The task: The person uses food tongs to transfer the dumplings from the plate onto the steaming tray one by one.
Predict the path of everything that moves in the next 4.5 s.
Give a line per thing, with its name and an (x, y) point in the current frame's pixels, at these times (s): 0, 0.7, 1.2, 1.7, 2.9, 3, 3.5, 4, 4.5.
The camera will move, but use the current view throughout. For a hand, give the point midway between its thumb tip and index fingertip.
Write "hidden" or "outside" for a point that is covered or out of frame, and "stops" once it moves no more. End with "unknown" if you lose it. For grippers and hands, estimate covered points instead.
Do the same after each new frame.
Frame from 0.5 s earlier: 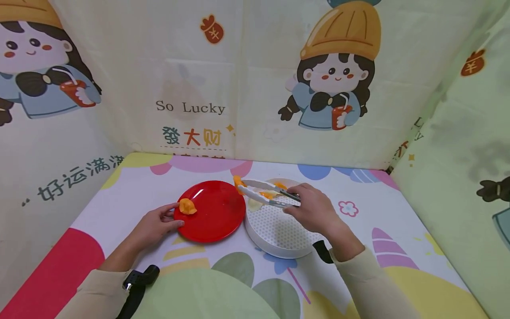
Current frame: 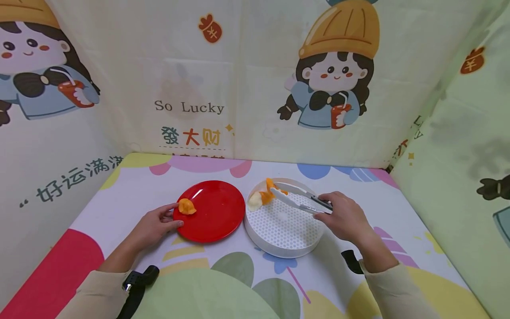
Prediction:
metal tongs with white tips: (304, 200) (323, 204) (322, 203) (320, 201) (281, 204) (271, 206) (242, 211) (225, 214) (220, 213)
orange dumpling: (270, 184) (291, 192) stops
right hand: (318, 208) (337, 214) (334, 213) (332, 210) (291, 210) (280, 212) (246, 218) (231, 222) (227, 224)

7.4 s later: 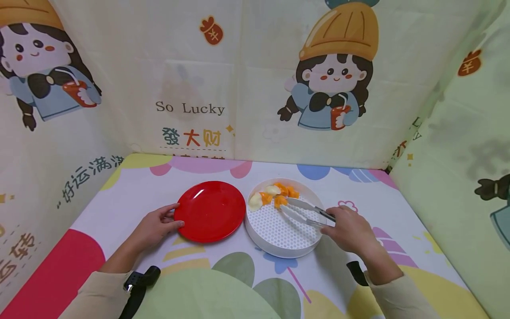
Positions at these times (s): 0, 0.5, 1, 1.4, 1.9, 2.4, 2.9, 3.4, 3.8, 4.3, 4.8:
metal tongs with white tips: (314, 216) (313, 216) (315, 209) (310, 207) (286, 217) (254, 225) (230, 234) (228, 244) (228, 250) (229, 253) (229, 254)
right hand: (325, 225) (322, 225) (324, 217) (316, 211) (287, 216) (252, 222) (224, 234) (223, 244) (224, 248) (225, 258) (233, 249)

